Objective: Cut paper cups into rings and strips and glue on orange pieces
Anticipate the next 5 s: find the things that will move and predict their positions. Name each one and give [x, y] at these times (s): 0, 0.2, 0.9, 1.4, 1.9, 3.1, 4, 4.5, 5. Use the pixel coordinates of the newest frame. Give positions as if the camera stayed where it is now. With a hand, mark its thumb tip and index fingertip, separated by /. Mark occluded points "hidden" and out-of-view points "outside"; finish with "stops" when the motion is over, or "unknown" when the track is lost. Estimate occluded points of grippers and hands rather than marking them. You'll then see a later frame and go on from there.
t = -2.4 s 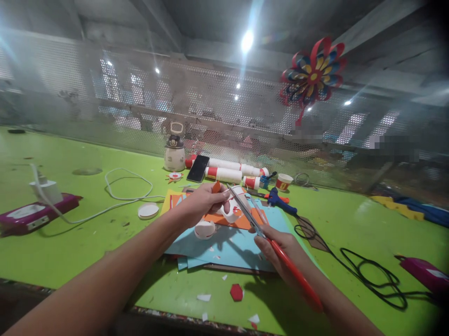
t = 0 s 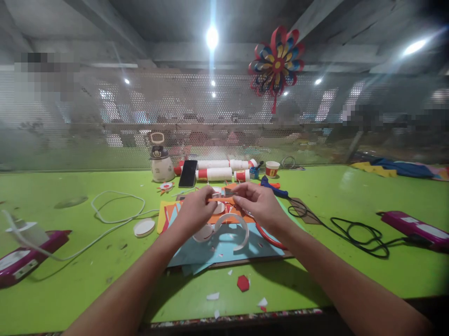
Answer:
blue hot glue gun: [271, 187] [271, 187] [271, 187] [271, 187] [271, 187] [271, 187] [269, 185] [267, 187] [279, 175]
narrow orange paper piece: hidden hidden hidden [228, 233] [223, 234] [228, 194] [216, 191] [211, 190] [212, 190]
small white paper cup strip: [222, 197] [211, 191] [231, 202] [239, 228] [242, 229] [236, 207] [228, 201] [223, 200] [222, 197]
left hand: [214, 201]/[214, 203] [215, 193]/[209, 199] [234, 205]/[228, 198] [236, 225]/[237, 226] [244, 222]/[242, 229] [238, 200]/[233, 209] [232, 200]/[222, 204] [225, 197]/[221, 199] [226, 194]/[220, 198]
right hand: [231, 196]/[231, 195] [243, 196]/[239, 190] [253, 208]/[242, 198] [251, 215]/[235, 202] [242, 209]/[230, 196] [237, 202]/[234, 189] [261, 180]/[262, 177] [270, 190]/[273, 186] [277, 182]/[280, 179]

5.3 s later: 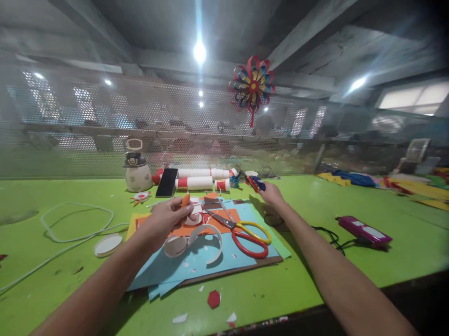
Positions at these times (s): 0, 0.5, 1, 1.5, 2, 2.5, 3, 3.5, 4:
blue hot glue gun: [257, 184] [259, 179] [242, 179] [237, 199] [232, 204] [230, 203] stops
left hand: [199, 207]/[193, 210] [202, 209]/[198, 210] [195, 204]/[190, 206] [191, 202]/[190, 205] [195, 204]/[194, 208] stops
right hand: [256, 189]/[258, 186] [258, 185]/[261, 181] [235, 188]/[235, 187] [237, 214]/[238, 226] [232, 218]/[239, 228] stops

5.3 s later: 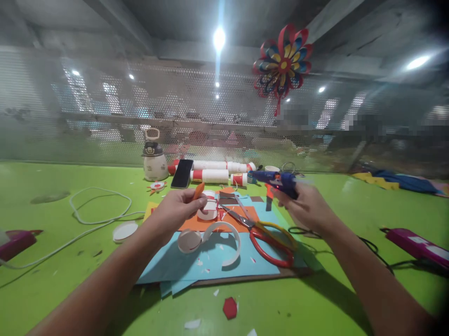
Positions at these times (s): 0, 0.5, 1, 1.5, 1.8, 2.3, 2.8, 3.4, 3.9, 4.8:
blue hot glue gun: [277, 180] [274, 198] [282, 203] stops
narrow orange paper piece: [199, 191] [204, 196] [214, 202] [222, 211] [252, 213] [235, 237] [232, 236] stops
small white paper cup strip: [210, 204] [216, 212] [225, 220] [230, 233] [228, 234] [229, 231] [232, 235] stops
left hand: [212, 200]/[208, 205] [221, 207]/[214, 211] [229, 215]/[223, 221] [235, 228]/[228, 235] [232, 228]/[226, 236] [234, 225]/[230, 232] [236, 227]/[230, 237] [238, 230]/[231, 233] [237, 231]/[231, 232] [234, 229]/[231, 234]
right hand: [272, 191]/[276, 196] [276, 202]/[277, 197] [254, 187]/[252, 188] [221, 213]/[229, 213] [254, 198]/[257, 198] [241, 220]/[242, 220] [236, 219]/[238, 220] [234, 219]/[238, 219] stops

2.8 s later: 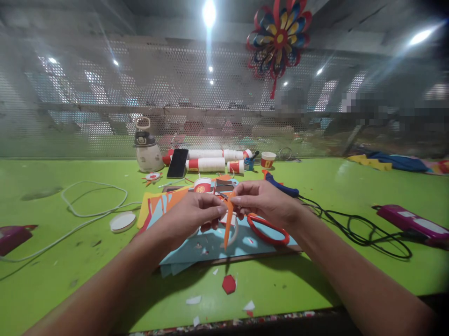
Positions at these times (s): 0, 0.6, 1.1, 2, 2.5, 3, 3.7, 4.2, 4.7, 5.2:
narrow orange paper piece: [229, 218] [229, 218] [230, 218] [229, 217] [230, 217] [229, 219] [229, 218] [224, 209] [227, 209] [222, 198]
small white paper cup strip: [228, 217] [229, 216] [228, 218] [230, 219] [232, 219] [232, 220] [233, 221] [227, 215] [228, 213] [222, 202]
left hand: [232, 209]/[227, 219] [234, 212]/[227, 216] [233, 214]/[228, 215] [230, 212]/[228, 217] [232, 212]/[228, 216] [234, 210]/[229, 218] [242, 220]/[228, 215] [236, 214]/[223, 207] [230, 208]/[225, 208] [227, 200]/[220, 204]
right hand: [231, 202]/[234, 203] [229, 202]/[234, 202] [230, 202]/[234, 202] [228, 199]/[234, 202] [229, 200]/[234, 201] [229, 201]/[234, 202] [229, 202]/[235, 203] [227, 212]/[234, 217] [231, 208]/[236, 215] [229, 204]/[231, 215]

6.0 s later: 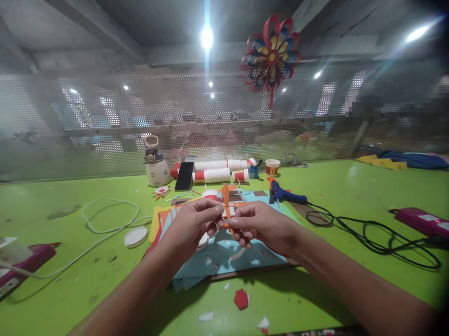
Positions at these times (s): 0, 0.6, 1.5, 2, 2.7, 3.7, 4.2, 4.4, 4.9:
left hand: [230, 209]/[225, 214] [232, 212]/[231, 216] [231, 210]/[228, 216] [229, 212]/[227, 216] [222, 205]/[221, 208] [232, 215]/[221, 216] [230, 212]/[218, 216] stops
right hand: [226, 224]/[231, 234] [226, 214]/[234, 232] [224, 214]/[232, 233] [224, 209]/[231, 233] [228, 204]/[233, 223] [225, 212]/[230, 222] [223, 215]/[229, 225] stops

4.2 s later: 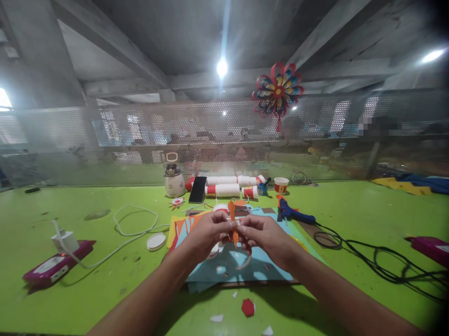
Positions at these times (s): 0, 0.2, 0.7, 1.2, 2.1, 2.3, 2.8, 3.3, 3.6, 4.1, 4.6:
narrow orange paper piece: [233, 221] [232, 221] [233, 220] [233, 219] [234, 218] [234, 218] [234, 217] [230, 212] [217, 204] [215, 204] [216, 209]
small white paper cup strip: [234, 223] [234, 223] [235, 223] [235, 221] [236, 220] [235, 220] [236, 220] [234, 218] [243, 222] hidden hidden
cut red and white paper cup: [221, 209] [221, 209] [221, 209] [221, 209] [221, 209] [221, 209] [221, 209] [221, 209] [221, 209] [230, 219] [271, 210]
left hand: [240, 223]/[230, 227] [239, 223]/[231, 226] [239, 223]/[233, 229] [240, 224]/[234, 230] [241, 225]/[235, 229] [242, 226]/[235, 228] [241, 224]/[235, 229] [236, 220]/[230, 224] [224, 208]/[219, 214] stops
right hand: [235, 226]/[239, 236] [234, 227]/[239, 235] [235, 227]/[239, 235] [236, 225]/[239, 234] [237, 224]/[239, 232] [236, 224]/[239, 232] [237, 223]/[238, 230] [240, 219]/[239, 224] [242, 214]/[239, 218] [235, 232]/[236, 233] [238, 233]/[239, 229]

